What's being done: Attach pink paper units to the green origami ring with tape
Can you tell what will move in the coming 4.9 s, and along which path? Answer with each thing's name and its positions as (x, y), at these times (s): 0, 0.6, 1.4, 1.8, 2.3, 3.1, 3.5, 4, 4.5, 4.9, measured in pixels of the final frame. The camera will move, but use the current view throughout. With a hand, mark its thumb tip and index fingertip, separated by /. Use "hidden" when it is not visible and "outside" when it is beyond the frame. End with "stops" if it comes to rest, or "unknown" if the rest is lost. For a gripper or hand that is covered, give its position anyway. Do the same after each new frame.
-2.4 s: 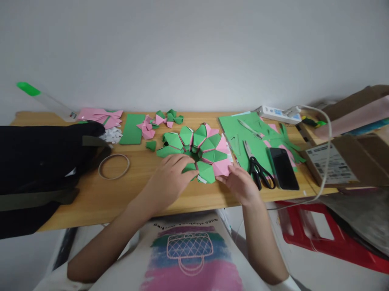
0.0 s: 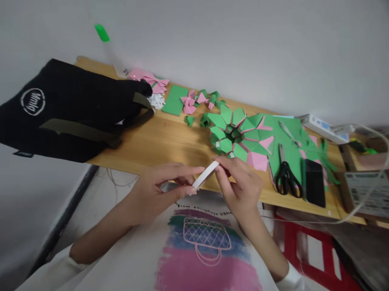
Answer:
white tape roll: (205, 175) (208, 192) (226, 193) (229, 174) (224, 124) (226, 126) (228, 127) (192, 115) (172, 123) (161, 127)
black-handled scissors: (285, 171) (285, 171) (330, 172) (376, 180) (321, 160) (284, 157) (279, 159) (306, 150) (291, 165) (297, 163)
left hand: (195, 187)/(205, 172) (211, 183)/(206, 175) (220, 167)/(221, 156) (225, 150)/(227, 136) (229, 118)/(233, 95) (249, 118)/(258, 105) (247, 124)/(263, 105) (194, 121)/(206, 110) unknown
right hand: (217, 166)/(206, 160) (242, 177)/(237, 187) (333, 179)/(318, 187) outside/(353, 169) (338, 205)/(288, 160) (288, 175)/(288, 181) (284, 184)/(290, 181) (301, 162)/(308, 173) (287, 176)/(288, 183) (253, 159)/(248, 159)

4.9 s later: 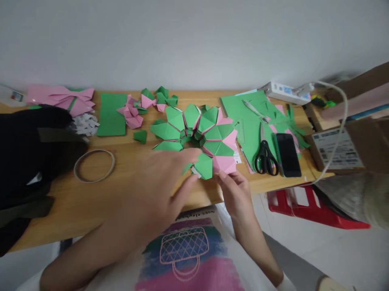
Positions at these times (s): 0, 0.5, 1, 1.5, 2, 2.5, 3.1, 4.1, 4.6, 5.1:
green and pink origami ring: (193, 140) (197, 143) (196, 144) (197, 143) (199, 140) (198, 143) (218, 167) (217, 177) (205, 164) (197, 161)
pink folded paper unit: (224, 166) (234, 161) (232, 160) (234, 161) (237, 158) (228, 160) (246, 140) (225, 141) (196, 131) (182, 129)
left hand: (190, 173)/(198, 157) (209, 174)/(218, 156) (218, 174)/(220, 154) (218, 161)/(227, 145) (216, 156)/(229, 139) (213, 161)/(225, 149) (214, 137)/(227, 112) (220, 155)/(245, 125) (195, 139)/(210, 120) (181, 135)/(196, 114)
right hand: (218, 171)/(216, 168) (231, 163)/(232, 169) (233, 163)/(232, 171) (233, 168)/(232, 176) (228, 175)/(232, 182) (225, 173)/(226, 161) (254, 151)/(249, 148) (244, 150)/(239, 152) (226, 146)/(221, 142) (194, 137)/(194, 139)

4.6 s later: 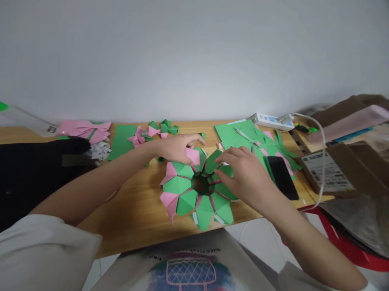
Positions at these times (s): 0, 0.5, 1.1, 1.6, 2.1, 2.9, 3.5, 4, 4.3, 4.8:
green and pink origami ring: (201, 186) (193, 183) stops
pink folded paper unit: (193, 156) (181, 154) (181, 153) (181, 153) (179, 153) (181, 152) stops
left hand: (191, 162)/(205, 146) (179, 160)/(193, 142) (180, 159)/(196, 143) (179, 158)/(194, 144) (178, 159)/(195, 145) (180, 161)/(198, 145) (182, 162)/(199, 141) (182, 163)/(199, 140) (182, 162)/(199, 142) (183, 161)/(198, 144)
right hand: (218, 169)/(214, 165) (191, 161)/(191, 163) (185, 159)/(191, 168) (188, 157)/(190, 163) (179, 158)/(183, 160) (176, 158)/(184, 162) (174, 164)/(184, 161) (176, 164)/(185, 163) (178, 163)/(187, 163) (178, 164)/(189, 163)

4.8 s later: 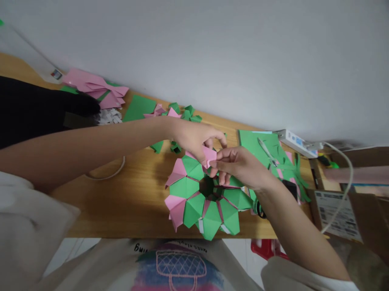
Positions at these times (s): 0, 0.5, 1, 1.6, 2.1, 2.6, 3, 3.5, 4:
small white tape strip: hidden hidden hidden hidden hidden (227, 145) (227, 145) (226, 147) (236, 146)
left hand: (206, 165)/(224, 148) (205, 163)/(224, 147) (207, 166)/(224, 148) (205, 161)/(224, 147) (204, 160)/(225, 150) (206, 161)/(226, 147) (205, 161)/(226, 147) (207, 167)/(229, 150) (207, 163)/(230, 144)
right hand: (204, 169)/(213, 170) (203, 166)/(211, 168) (202, 167)/(213, 168) (203, 168)/(213, 169) (230, 152)/(230, 151) (230, 150)/(229, 152) (232, 145)/(231, 152) (229, 147)/(231, 156) (237, 145)/(236, 147)

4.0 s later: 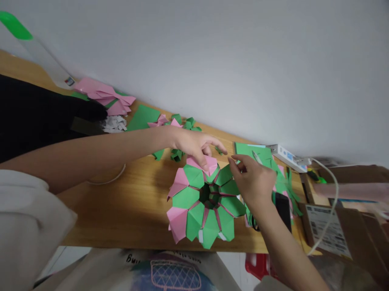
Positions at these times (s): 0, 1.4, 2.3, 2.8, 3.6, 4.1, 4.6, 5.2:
pink folded paper unit: (209, 165) (209, 168) (209, 164) (210, 164) (209, 165) (210, 167) (208, 167) (194, 174)
small white tape strip: (233, 158) (226, 158) (213, 176) (209, 174) (206, 174) (208, 175) (209, 175) (196, 183)
left hand: (206, 172)/(228, 155) (207, 176)/(230, 154) (207, 172)/(221, 162) (208, 173)/(221, 163) (205, 171)/(222, 162) (207, 180)/(224, 161) (206, 178)/(218, 167) (197, 182)/(199, 178)
right hand: (234, 157)/(232, 159) (229, 160)/(227, 163) (214, 176)/(218, 180) (208, 176)/(214, 177) (202, 173)/(211, 180) (204, 174)/(212, 188) (207, 176)/(212, 182) (202, 186)/(198, 182)

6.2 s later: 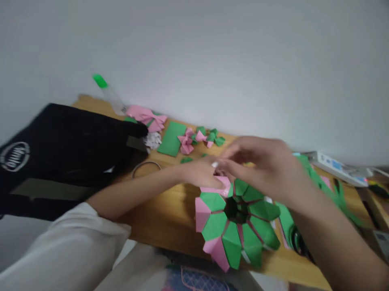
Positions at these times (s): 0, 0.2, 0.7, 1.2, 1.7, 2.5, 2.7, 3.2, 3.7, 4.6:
green and pink origami ring: (237, 217) (236, 213) (232, 209) (230, 209) (229, 208) (224, 210) (226, 208) (226, 209) (226, 209) (234, 210)
pink folded paper unit: (220, 186) (217, 184) (214, 179) (218, 181) (218, 182) (218, 184) (220, 182) (220, 183) (220, 183) (213, 181)
small white tape strip: (215, 165) (161, 137) (160, 147) stops
left hand: (224, 189)/(231, 185) (222, 188)/(232, 183) (218, 183)/(228, 178) (222, 183)/(231, 179) (222, 183)/(232, 181) (223, 185)/(230, 184) (222, 184)/(231, 184) (223, 183)/(231, 184) (222, 183)/(232, 183) (217, 183)/(222, 181)
right hand: (216, 166)/(216, 171) (170, 136)/(164, 139) (168, 128)/(164, 131) (230, 187)/(228, 187) (231, 190)/(227, 189) (236, 191)/(236, 208) (234, 196)/(233, 204) (224, 193)/(228, 194) (225, 194)/(227, 196) (228, 183)/(217, 175)

